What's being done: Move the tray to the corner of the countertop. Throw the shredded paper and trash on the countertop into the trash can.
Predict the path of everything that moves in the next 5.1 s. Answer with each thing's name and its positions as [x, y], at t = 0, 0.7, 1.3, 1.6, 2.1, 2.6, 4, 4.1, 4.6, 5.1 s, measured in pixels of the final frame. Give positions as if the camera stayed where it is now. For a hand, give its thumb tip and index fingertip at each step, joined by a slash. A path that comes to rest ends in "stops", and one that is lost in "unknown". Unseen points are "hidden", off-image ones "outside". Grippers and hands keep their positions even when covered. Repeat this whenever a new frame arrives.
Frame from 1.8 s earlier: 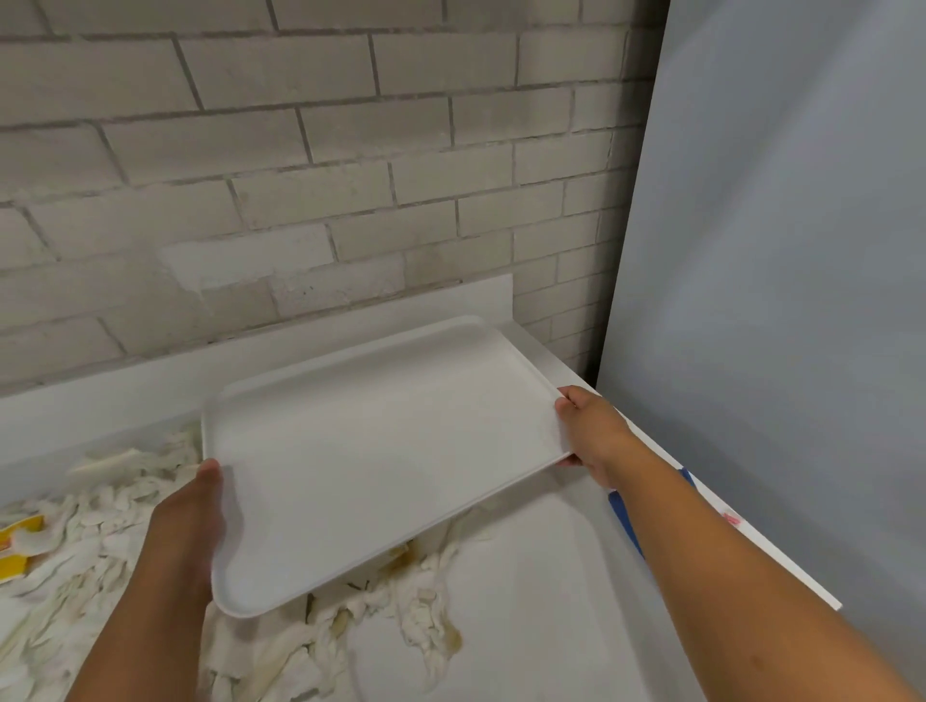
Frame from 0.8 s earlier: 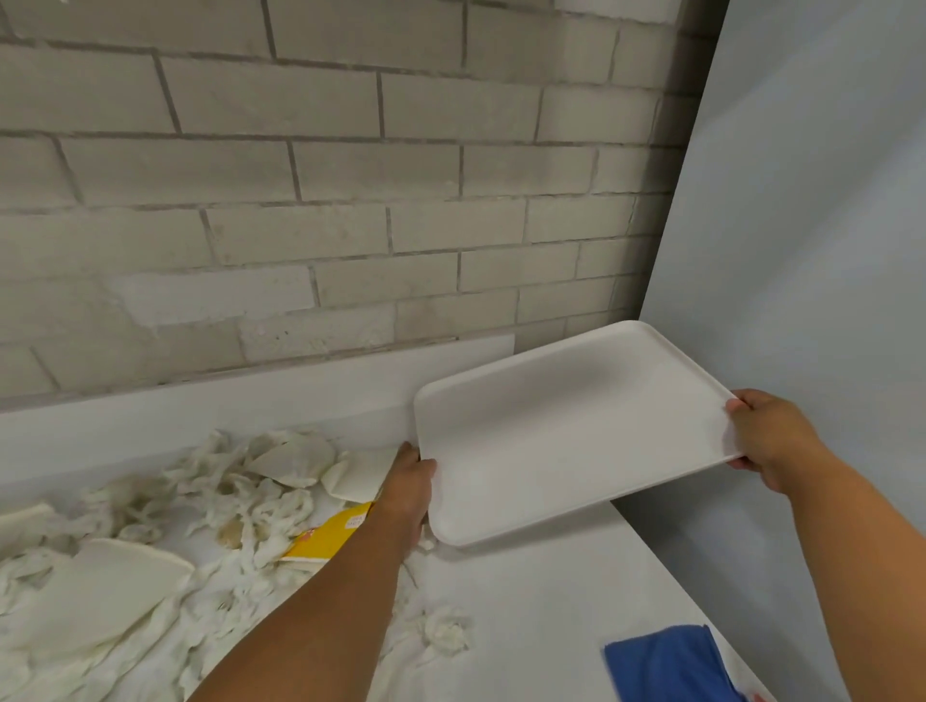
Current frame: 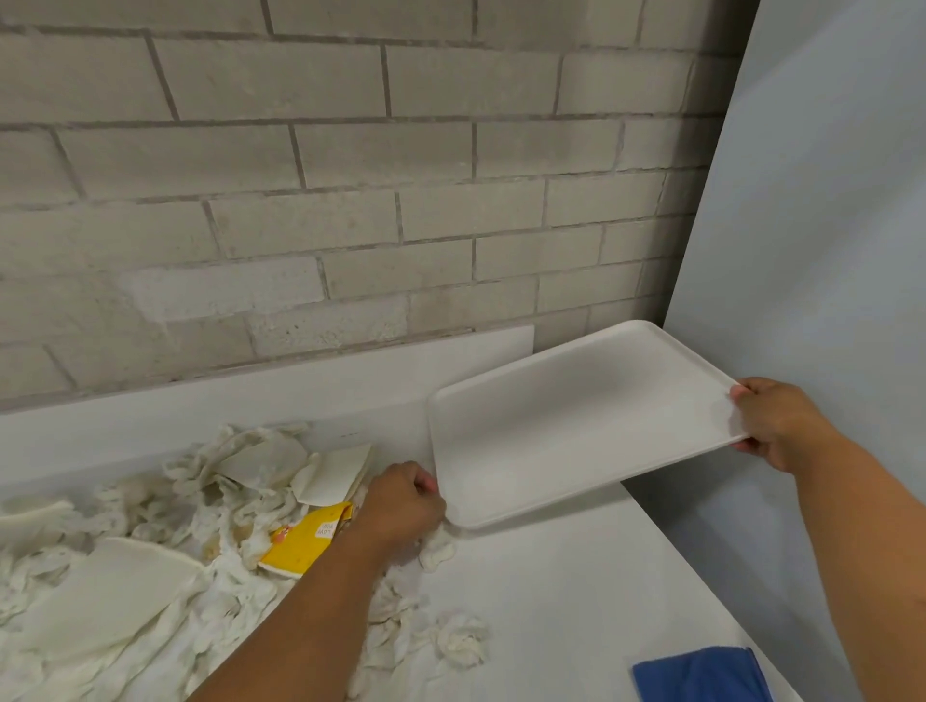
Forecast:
white plastic tray: [579, 423] [521, 440] [458, 466] [445, 469] [444, 467] [438, 465] [448, 462] stops
stained crumpled paper wad: hidden hidden [348, 638] [348, 638] [348, 638] [348, 638] [348, 638] [348, 638] [375, 635] [332, 638]
left hand: [443, 503]/[438, 493] [382, 465]/[374, 455] [311, 487]/[309, 481] [288, 521]/[281, 516] [288, 497]/[285, 499] [372, 535]/[315, 475] outside/[252, 647] outside/[255, 641] outside/[259, 642] outside/[184, 701]
right hand: [735, 388]/[718, 386] [670, 409]/[657, 408] [615, 444]/[611, 446] [599, 451]/[594, 455] [602, 449]/[597, 453] [567, 442]/[570, 427] [381, 700]/[359, 610] outside/[351, 640] [415, 673]/[396, 642] outside/[285, 650]

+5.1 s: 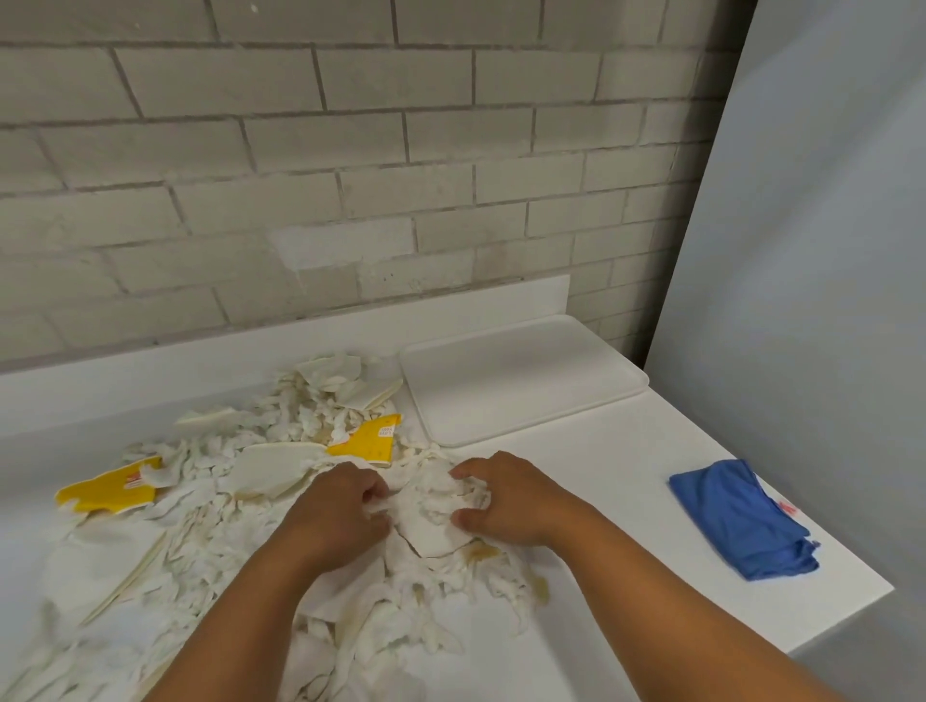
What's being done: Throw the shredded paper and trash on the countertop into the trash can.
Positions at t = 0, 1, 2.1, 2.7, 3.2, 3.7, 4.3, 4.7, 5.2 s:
stained crumpled paper wad: [431, 510] [507, 467] [541, 461] [792, 445] outside outside outside outside outside
torn yellow wrapper: [369, 439] [390, 425] [396, 482] [633, 536] outside outside outside outside outside
left hand: [396, 518]/[395, 491] [394, 445]/[375, 422] [399, 454]/[397, 450] [628, 492]/[621, 479] [881, 701]/[867, 680] outside outside [906, 672]/[922, 669] [570, 482]/[588, 480]
right hand: [448, 510]/[449, 466] [509, 476]/[506, 447] [529, 471]/[524, 458] [841, 465]/[806, 449] outside outside outside outside [618, 558]/[612, 541]

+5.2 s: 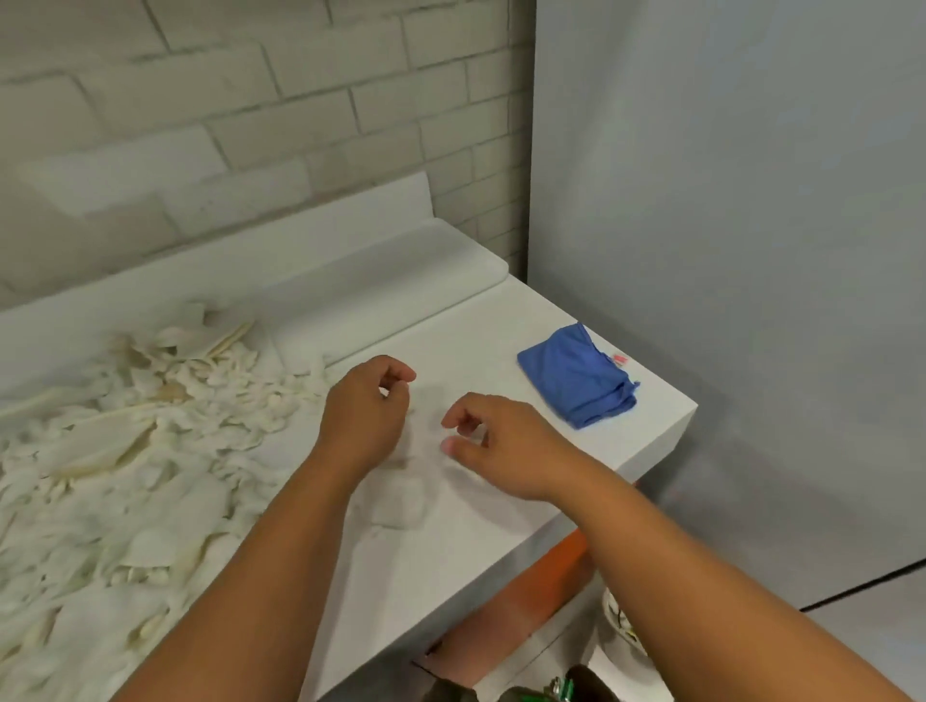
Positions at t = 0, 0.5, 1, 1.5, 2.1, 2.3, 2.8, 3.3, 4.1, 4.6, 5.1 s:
small wad of shredded paper: [398, 485] [368, 475] [388, 423] [380, 397] [400, 435] [394, 459] [447, 429] [661, 416] [717, 566] [698, 599] hidden
small clump of paper shreds: hidden [338, 405] [322, 413] [316, 401] [367, 440] [356, 439] [368, 422] [434, 388] [684, 526] hidden hidden
left hand: [396, 379]/[416, 373] [325, 410]/[329, 392] [312, 395]/[324, 398] [323, 412]/[331, 375] [381, 509]/[377, 395] [345, 493]/[372, 403] [362, 431]/[382, 422] [430, 400]/[457, 397] [688, 547]/[687, 538] [681, 545]/[693, 532] [615, 442]/[621, 446]
right hand: [442, 438]/[442, 424] [375, 496]/[371, 443] [415, 405]/[370, 421] [365, 401]/[354, 379] [406, 431]/[395, 405] [380, 483]/[384, 437] [446, 452]/[428, 428] [626, 446]/[624, 415] [716, 581]/[705, 553] [724, 568]/[712, 542] [632, 447]/[629, 448]

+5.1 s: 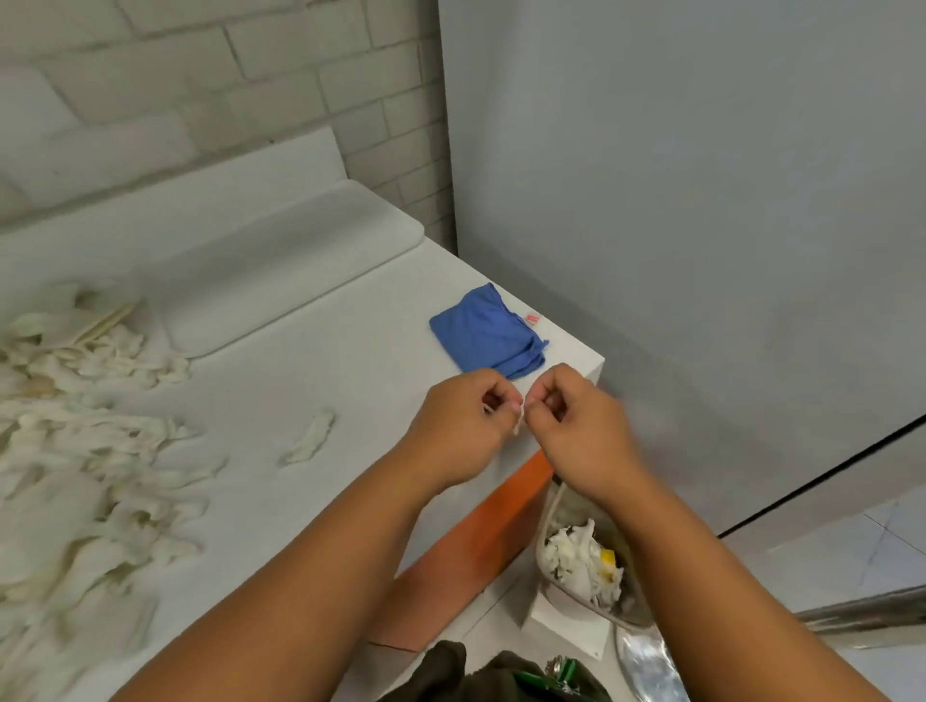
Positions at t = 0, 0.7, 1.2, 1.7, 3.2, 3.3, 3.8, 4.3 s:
flat white paper piece: [23, 534] [23, 534] [23, 534] [24, 533] outside [21, 418] [403, 413] [600, 491]
handful of paper strips: hidden hidden [121, 442] [108, 454] [221, 430] [243, 426] [484, 425] [655, 508]
left hand: [515, 401]/[521, 405] [30, 458]/[42, 428] outside/[0, 460] [44, 502]/[35, 462] outside outside/[19, 366] [392, 352]/[394, 354] [613, 454]/[594, 442]
right hand: [532, 405]/[529, 406] [199, 461]/[190, 428] [146, 431]/[142, 434] [109, 458]/[110, 437] [202, 380]/[227, 397] [231, 376]/[247, 394] [456, 382]/[473, 395] [644, 472]/[646, 486]

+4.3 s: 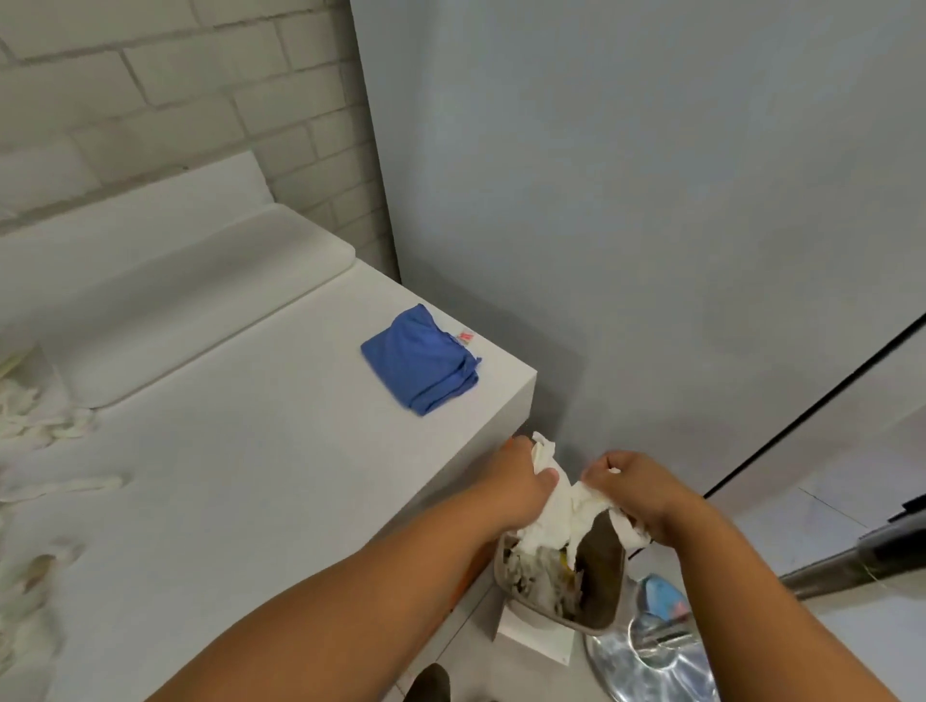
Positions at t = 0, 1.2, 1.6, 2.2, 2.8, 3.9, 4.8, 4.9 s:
flat white paper piece: [547, 504] [526, 570] stops
handful of paper strips: [600, 514] [555, 575] stops
twisted white tissue shreds: hidden hidden hidden [13, 611] outside [82, 574] [196, 539] [194, 550]
left hand: [555, 465]/[539, 454] [505, 442]/[501, 454] [166, 490]/[173, 478] outside outside outside outside outside
right hand: [588, 480]/[591, 493] [508, 432]/[510, 460] [237, 508]/[231, 488] outside outside [44, 584]/[38, 564] [123, 492]/[95, 506] [83, 601]/[98, 529]

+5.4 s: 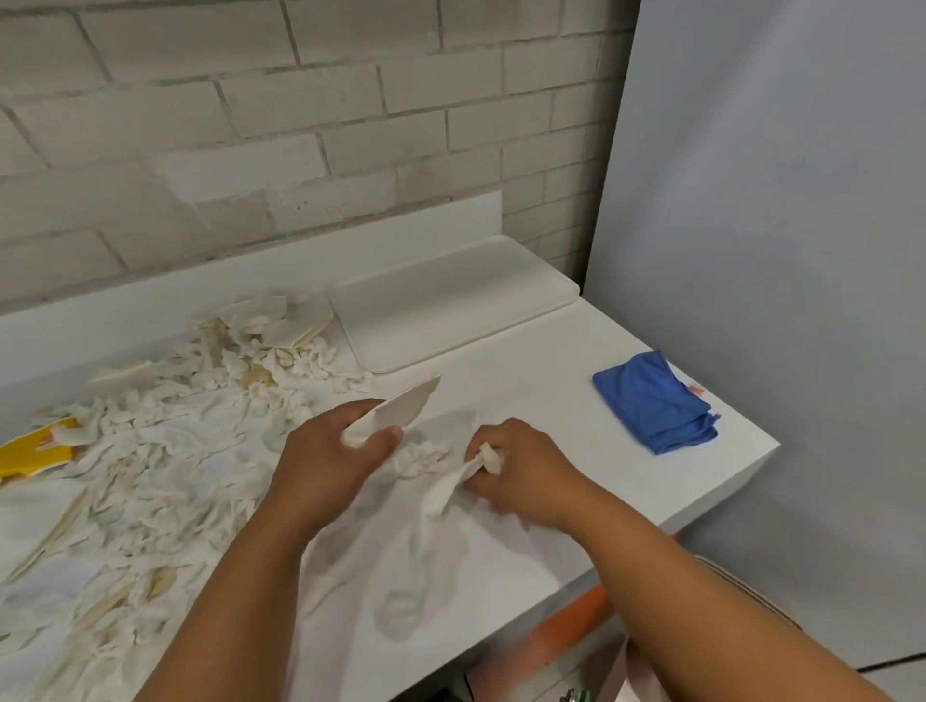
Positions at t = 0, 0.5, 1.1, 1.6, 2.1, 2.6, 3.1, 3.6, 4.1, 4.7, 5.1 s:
stiff white paper plate scrap: [392, 411] [421, 410] [561, 354] [788, 545] [721, 573] [693, 651] [693, 651] hidden hidden hidden hidden
twisted white tissue shreds: [460, 481] [467, 441] [626, 393] [816, 595] [766, 636] [741, 670] [741, 670] hidden hidden hidden hidden
left hand: [397, 423]/[394, 396] [445, 424]/[432, 393] [580, 398]/[571, 358] [805, 570]/[803, 539] [744, 594]/[733, 574] [737, 590]/[727, 577] [728, 471]/[738, 469] [407, 449]/[429, 428] [295, 474]/[282, 433] [261, 442]/[250, 430] [227, 448]/[215, 446]
right hand: [460, 477]/[467, 470] [457, 423]/[458, 418] [602, 404]/[613, 382] [796, 563]/[798, 546] [781, 632]/[787, 619] [792, 595]/[784, 583] [740, 470]/[738, 477] [469, 471]/[471, 430] [369, 474]/[361, 480] [312, 401]/[325, 364] [322, 423]/[329, 413]

